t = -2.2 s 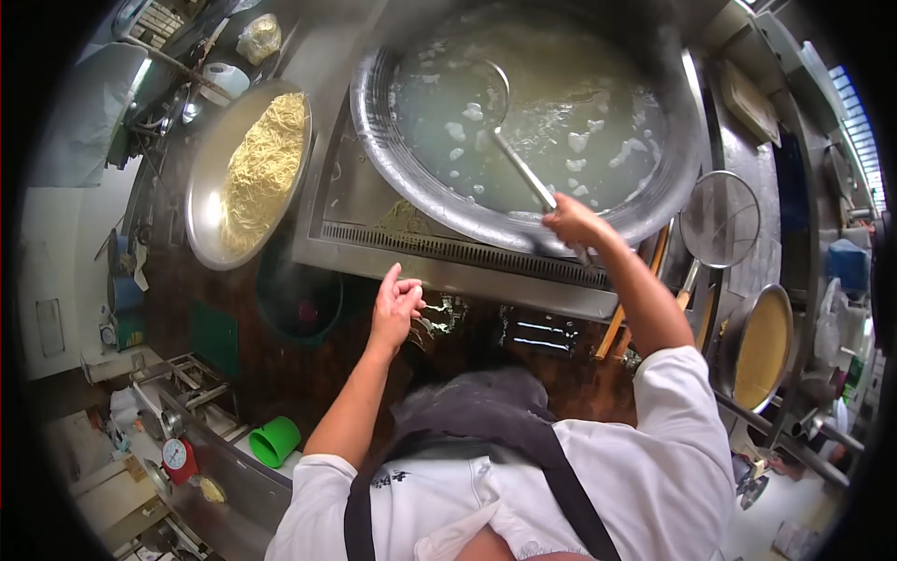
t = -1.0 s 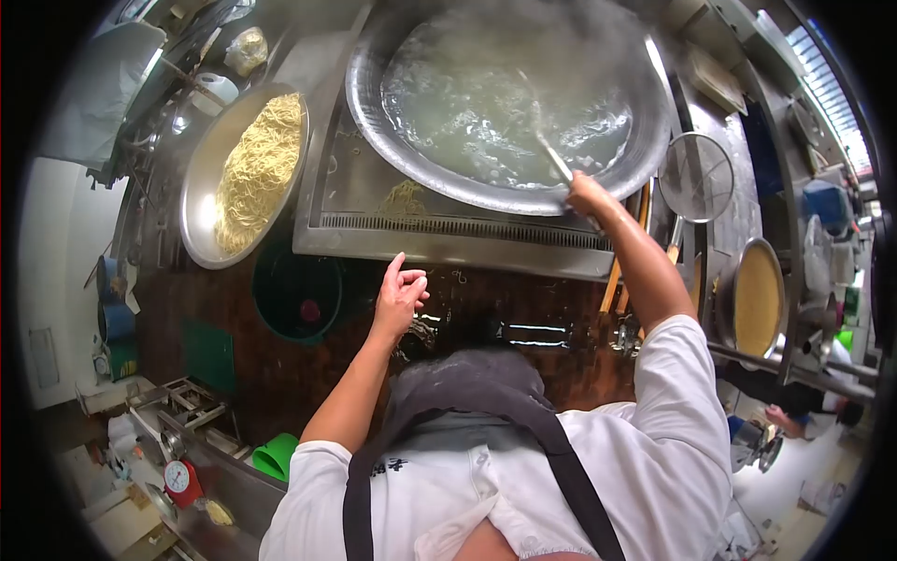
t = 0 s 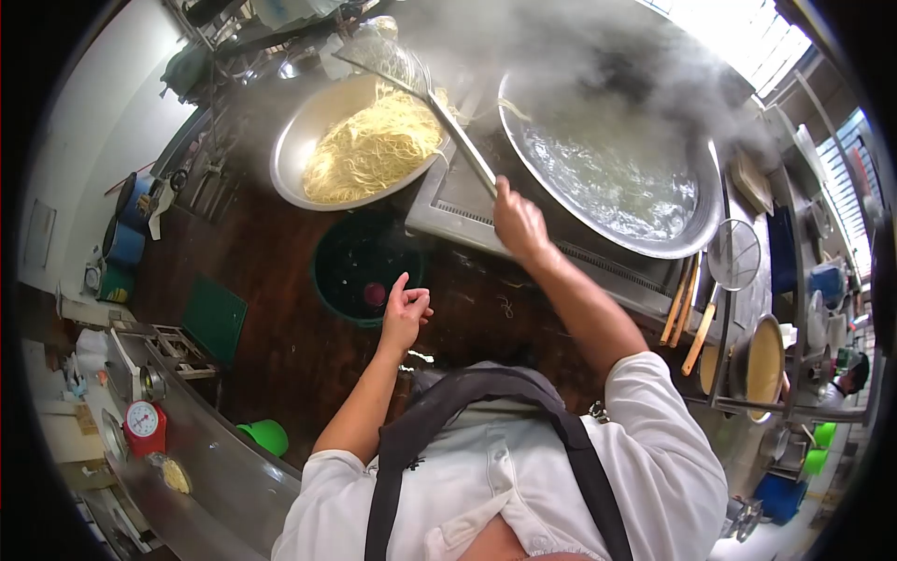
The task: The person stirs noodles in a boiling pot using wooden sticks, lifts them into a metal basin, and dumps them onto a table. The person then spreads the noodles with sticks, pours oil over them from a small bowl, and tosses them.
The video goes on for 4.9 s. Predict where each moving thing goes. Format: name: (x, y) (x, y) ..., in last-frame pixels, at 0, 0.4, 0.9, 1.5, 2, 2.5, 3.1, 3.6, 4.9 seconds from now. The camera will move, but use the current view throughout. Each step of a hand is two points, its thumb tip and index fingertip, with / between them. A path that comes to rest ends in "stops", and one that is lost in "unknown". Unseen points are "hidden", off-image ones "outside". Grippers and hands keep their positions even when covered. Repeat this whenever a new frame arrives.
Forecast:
all-metal long-handled mesh skimmer: (435, 105) (504, 114) (580, 133) (474, 148) (696, 152) (635, 209) (478, 121) (460, 152) (718, 284)
left hand: (425, 295)/(405, 275) (432, 287)/(413, 268) (459, 302)/(436, 286) (494, 276)/(471, 254) (487, 299)/(463, 282) (485, 285)/(464, 266) (417, 294)/(400, 272) (449, 289)/(432, 264) (585, 276)/(568, 250)
right hand: (498, 206)/(504, 189) (544, 220)/(552, 206) (577, 182)/(585, 187) (535, 230)/(537, 217) (699, 196)/(700, 196) (648, 267)/(649, 270) (497, 229)/(511, 226) (506, 251)/(516, 243) (692, 325)/(709, 326)

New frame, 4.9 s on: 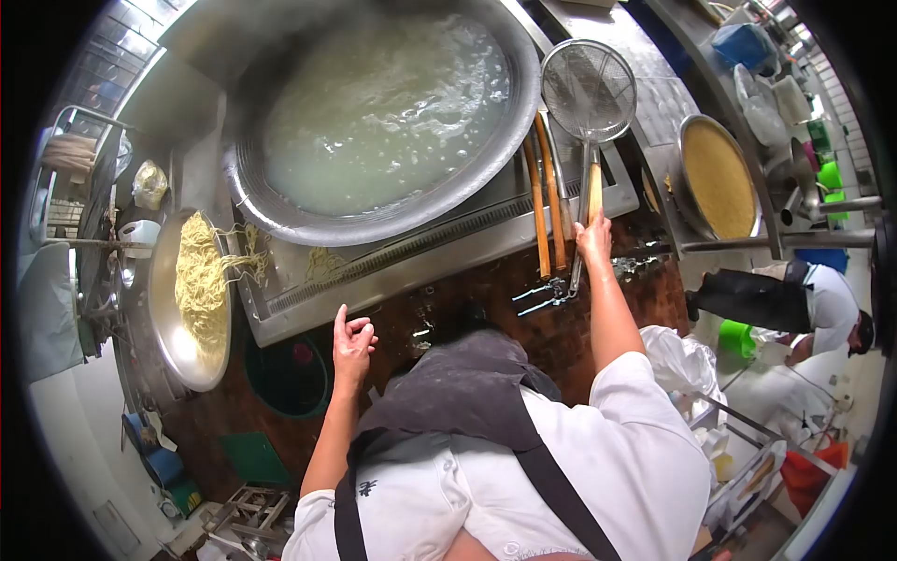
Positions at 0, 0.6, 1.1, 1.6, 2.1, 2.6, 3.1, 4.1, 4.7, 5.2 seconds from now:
large steel basin: (189, 300) (189, 300) (189, 300) (189, 300) (189, 300) (189, 300) (192, 314) (213, 300) (208, 310) (198, 430)
pile of yellow noodles: (202, 285) (202, 285) (202, 285) (202, 285) (202, 285) (202, 285) (202, 285) (212, 307) (213, 307) (221, 418)
left hand: (369, 326)/(344, 306) (228, 248)/(210, 240) (248, 272)/(247, 269) (132, 291)/(126, 281) (209, 388)/(205, 376) (244, 460)/(237, 450) (240, 461)/(236, 453) (190, 383)/(187, 385) (194, 393)/(191, 398) (209, 528)/(220, 535)
right hand: (577, 225)/(602, 208) (497, 255)/(493, 242) (383, 359)/(383, 346) (330, 350)/(330, 338) (309, 300)/(303, 281) (262, 321)/(247, 300) (210, 282)/(210, 279) (188, 213)/(196, 200) (194, 209)/(194, 197) (141, 358)/(142, 346)

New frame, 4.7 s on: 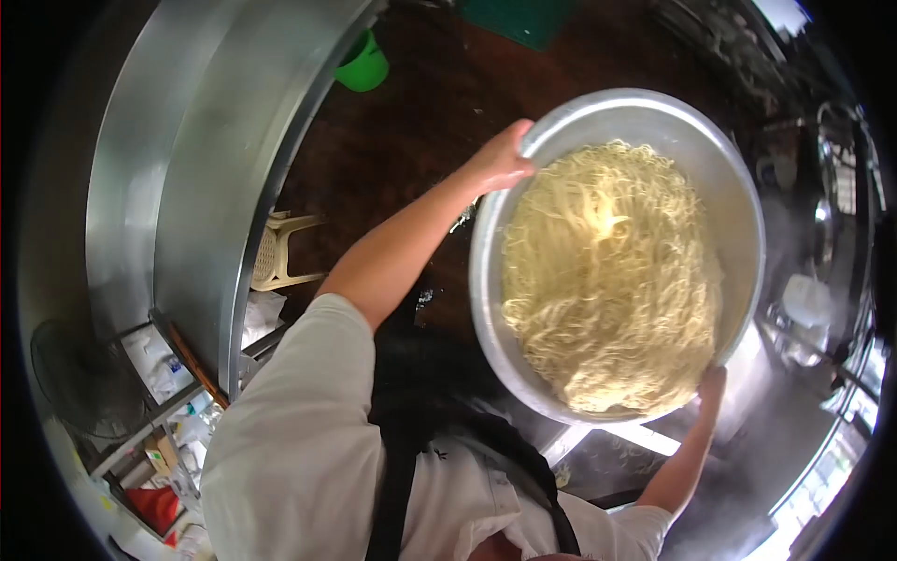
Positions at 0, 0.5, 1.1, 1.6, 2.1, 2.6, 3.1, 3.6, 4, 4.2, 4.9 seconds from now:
large steel basin: (618, 257) (442, 137) (272, 97) (281, 41) outside (667, 235) (701, 346) (713, 326) hidden hidden hidden
pile of yellow noodles: (611, 278) (454, 145) (316, 96) (239, 119) (183, 146) stops
long wooden stick: (189, 360) (189, 360) (189, 360) (189, 360) (189, 360) (189, 360) (189, 360) (189, 360) (189, 360) (161, 385) (118, 322)
long wooden stick: (196, 359) (196, 359) (196, 359) (196, 359) (196, 359) (196, 359) (196, 359) (196, 359) (196, 359) (167, 380) (126, 219)
left hand: (533, 165)/(534, 129) (156, 109)/(161, 100) (134, 264)/(147, 251) unknown
right hand: (705, 361)/(713, 364) (706, 200)/(712, 204) unknown

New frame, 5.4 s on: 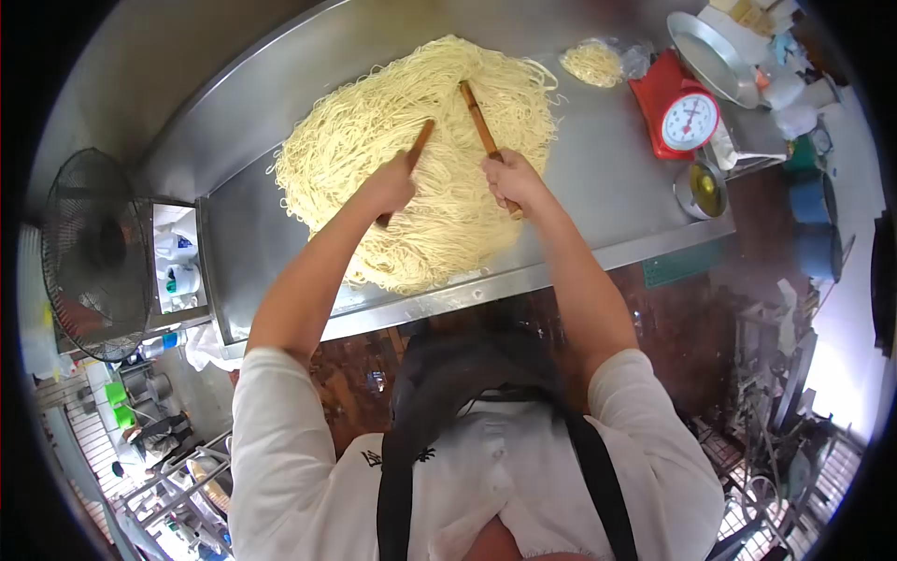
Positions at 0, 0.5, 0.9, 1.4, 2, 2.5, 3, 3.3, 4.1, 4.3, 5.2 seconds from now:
pile of yellow noodles: (418, 161) (465, 152) (493, 152) (488, 149) (499, 157) (504, 151) (466, 168) (408, 174) (332, 203) (322, 218) (273, 251)
long wooden stick: (408, 165) (575, 169) (520, 140) (458, 136) (577, 103) (536, 207) (457, 221) (217, 257) (196, 282) (187, 310) (173, 370)
long wooden stick: (489, 146) (691, 181) (717, 188) (579, 159) (649, 107) (624, 241) (689, 217) (644, 154) (256, 240) (311, 191) (215, 315)
left hand: (404, 189)/(407, 162) (564, 193)/(563, 171) (438, 194)/(460, 159) (366, 231)/(377, 190) (555, 123)/(544, 103) (450, 250)/(467, 210) (422, 256)/(447, 214) (235, 335)/(231, 291) (245, 257)/(250, 245) (234, 313)/(232, 292) (212, 357)/(214, 332)
right hand: (489, 165)/(494, 172) (694, 194)/(693, 201) (773, 290)/(777, 265) (600, 196)/(599, 189) (632, 123)/(634, 129) (664, 297)/(666, 285) (712, 279)/(719, 269) (702, 282)/(701, 240) (270, 241)/(284, 231) (314, 210)/(325, 196) (241, 310)/(248, 299)

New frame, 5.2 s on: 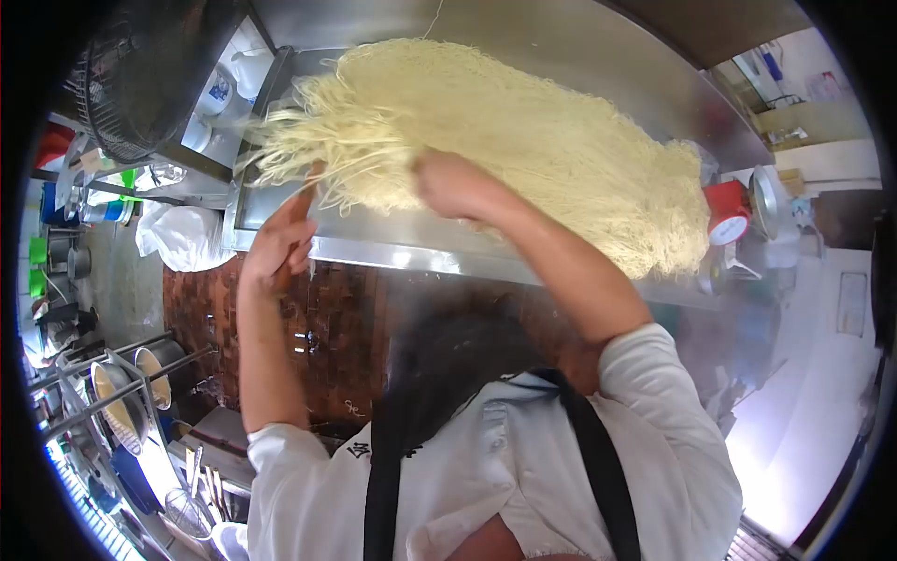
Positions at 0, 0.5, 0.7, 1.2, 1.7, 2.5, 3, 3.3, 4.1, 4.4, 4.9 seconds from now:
pile of yellow noodles: (505, 151) (496, 154) (511, 161) (537, 154) (588, 167) (640, 178) (661, 184) (585, 177) (597, 184) (604, 188) (664, 208)
long wooden stick: (299, 210) (305, 188) (267, 187) (402, 189) (548, 175) (611, 204) (550, 190) (523, 218) (436, 239) (499, 219) (575, 189)
long wooden stick: (432, 171) (502, 224) (384, 206) (654, 209) (585, 170) (674, 236) (726, 255) (617, 213) (672, 255) (582, 220) (747, 285)
left hand: (315, 229)/(318, 197) (304, 223)/(304, 208) (255, 227)/(258, 196) (356, 270)/(362, 225) (561, 186)/(550, 168) (634, 221)/(624, 199) (551, 264)/(540, 225) (535, 246)/(522, 217) (437, 323)/(426, 287) (485, 320)/(473, 269) (646, 276)/(618, 221)
right hand: (425, 187)/(432, 179) (515, 252)/(504, 207) (416, 229)/(384, 180) (676, 262)/(675, 247) (593, 191)/(592, 188) (673, 244)/(673, 242) (734, 300)/(734, 297) (632, 239)/(630, 233) (688, 304)/(688, 285) (603, 250)/(595, 232) (754, 325)/(755, 316)

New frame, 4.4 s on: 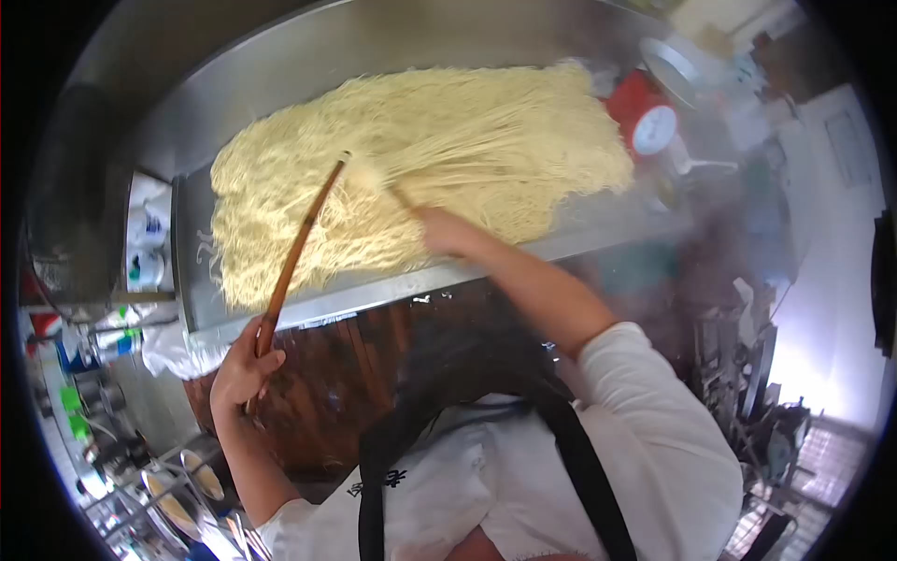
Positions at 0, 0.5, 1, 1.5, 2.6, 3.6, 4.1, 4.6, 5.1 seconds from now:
pile of yellow noodles: (409, 171) (491, 150) (481, 143) (528, 142) (405, 172) stops
long wooden stick: (290, 264) (238, 235) (526, 183) (469, 198) (515, 227) (503, 237) stops
long wooden stick: (415, 212) (683, 180) (600, 179) (667, 188) (581, 231) stops
small metal oil bowl: (662, 191) (662, 191) (662, 191) (662, 191) (662, 191) (628, 183) (456, 170) (245, 309) (238, 236)
small metal ladle: hidden hidden hidden hidden hidden (653, 189) (478, 155) (257, 281) (251, 222)
left hand: (279, 357)/(268, 318) (179, 313)/(191, 272) (540, 209)/(527, 186) (469, 252)/(461, 217) (520, 255)/(507, 218) (629, 189)/(622, 188) (448, 200)/(427, 195) (246, 325)/(246, 329) (231, 246)/(237, 248)
right hand: (440, 233)/(431, 218) (716, 225)/(713, 214) (607, 200)/(608, 194) (689, 234)/(684, 221) (601, 235)/(605, 229) (664, 191)/(662, 184) (492, 144)/(490, 144) (252, 252)/(259, 260) (258, 192)/(257, 199)

